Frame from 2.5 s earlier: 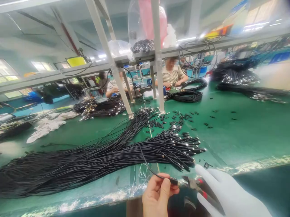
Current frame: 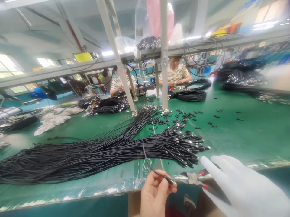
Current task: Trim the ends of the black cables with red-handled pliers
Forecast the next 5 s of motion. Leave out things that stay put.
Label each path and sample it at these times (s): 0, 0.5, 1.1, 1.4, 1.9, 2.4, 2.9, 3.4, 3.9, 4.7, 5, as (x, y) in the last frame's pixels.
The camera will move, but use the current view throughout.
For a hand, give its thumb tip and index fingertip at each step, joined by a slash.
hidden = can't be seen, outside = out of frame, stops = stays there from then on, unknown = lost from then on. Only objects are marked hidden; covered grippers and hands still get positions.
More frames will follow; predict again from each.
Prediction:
red-handled pliers: (196, 180) (190, 183) (190, 188) (190, 189) (190, 192) (192, 186) (190, 187) (187, 187) (185, 185) (188, 188) (185, 181)
black cable with connector: (150, 168) (156, 167) (161, 168) (161, 170) (160, 175) (152, 171) (152, 172) (148, 168) (147, 168) (148, 170) (143, 175)
left hand: (169, 177)/(167, 175) (171, 182)/(171, 176) (176, 190)/(178, 185) (174, 193)/(178, 188) (178, 196)/(179, 193) (167, 180)/(167, 180) (171, 180)/(171, 179) (165, 177)/(166, 177) (165, 177)/(166, 177) (173, 183)/(168, 179) (165, 177)/(165, 174)
right hand: (208, 182)/(203, 162) (206, 177)/(194, 158) (201, 186)/(190, 158) (200, 182)/(190, 163) (204, 178)/(206, 184) (201, 185)/(198, 170) (201, 186)/(197, 165) (194, 187)/(204, 189) (192, 184)/(199, 183) (194, 185)/(204, 187) (197, 181)/(198, 178)

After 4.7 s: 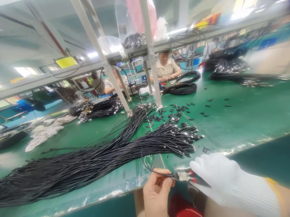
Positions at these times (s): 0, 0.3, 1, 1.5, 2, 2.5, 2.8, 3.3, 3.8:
red-handled pliers: (187, 177) (184, 172) (177, 167) (177, 165) (188, 166) (186, 180) stops
black cable with connector: (148, 168) (144, 173) (140, 175) (139, 176) (146, 166) (153, 164) (153, 166) (154, 166) (152, 167)
left hand: (172, 176)/(168, 173) (165, 172)/(165, 168) (163, 167)/(159, 162) (162, 168)/(162, 160) (158, 169)/(163, 171) (165, 171)/(167, 178) (165, 173)/(168, 180) (165, 175)/(169, 184) (168, 175)/(170, 182)
right hand: (192, 173)/(201, 174) (194, 169)/(195, 167) (194, 164)/(192, 164) (192, 164)/(191, 166) (197, 161)/(191, 158) (195, 168)/(187, 162) (195, 170)/(188, 166) (195, 173)/(186, 165) (194, 169)/(185, 163)

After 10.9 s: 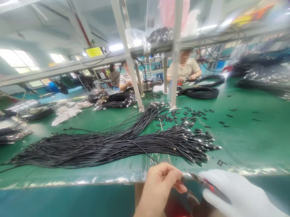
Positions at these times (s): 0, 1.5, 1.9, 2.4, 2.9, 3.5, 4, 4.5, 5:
red-handled pliers: (202, 182) (193, 151) (195, 159) (193, 163) (192, 167) (193, 162) (195, 171) (195, 179) (191, 176)
black cable with connector: (150, 159) (151, 154) (148, 157) (146, 160) (145, 159) (145, 158) (146, 159) (143, 160) (144, 163)
left hand: (183, 168)/(184, 178) (177, 134)/(179, 146) (180, 136)/(180, 150) (180, 142)/(179, 155) (176, 144)/(176, 158) (175, 143)/(176, 158) (174, 149)/(178, 160) (180, 153)/(177, 164) (179, 173)/(181, 172)
right hand: (204, 191)/(200, 181) (197, 152)/(201, 147) (197, 162)/(196, 161) (191, 176)/(202, 187) (190, 175)/(192, 179) (198, 163)/(201, 151) (194, 175)/(199, 182) (199, 185)/(195, 209) (193, 192)/(188, 185)

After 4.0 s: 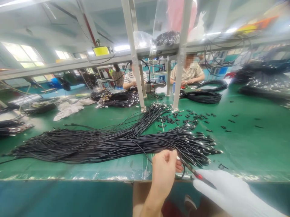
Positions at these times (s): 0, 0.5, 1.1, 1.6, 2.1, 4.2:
red-handled pliers: (196, 174) (196, 180) (191, 178) (191, 171) (192, 173) hidden
black cable with connector: (148, 158) (146, 158) (146, 162) (143, 164) (142, 167) (141, 163)
left hand: (176, 149)/(180, 161) (183, 153)/(179, 164) (180, 174)/(182, 173) (183, 170)/(179, 172) (180, 173)/(180, 178) (172, 173)/(172, 183)
right hand: (195, 177)/(199, 185) (201, 186)/(195, 211) (193, 193)/(188, 187) (195, 175)/(197, 161) (197, 176)/(200, 161) unknown

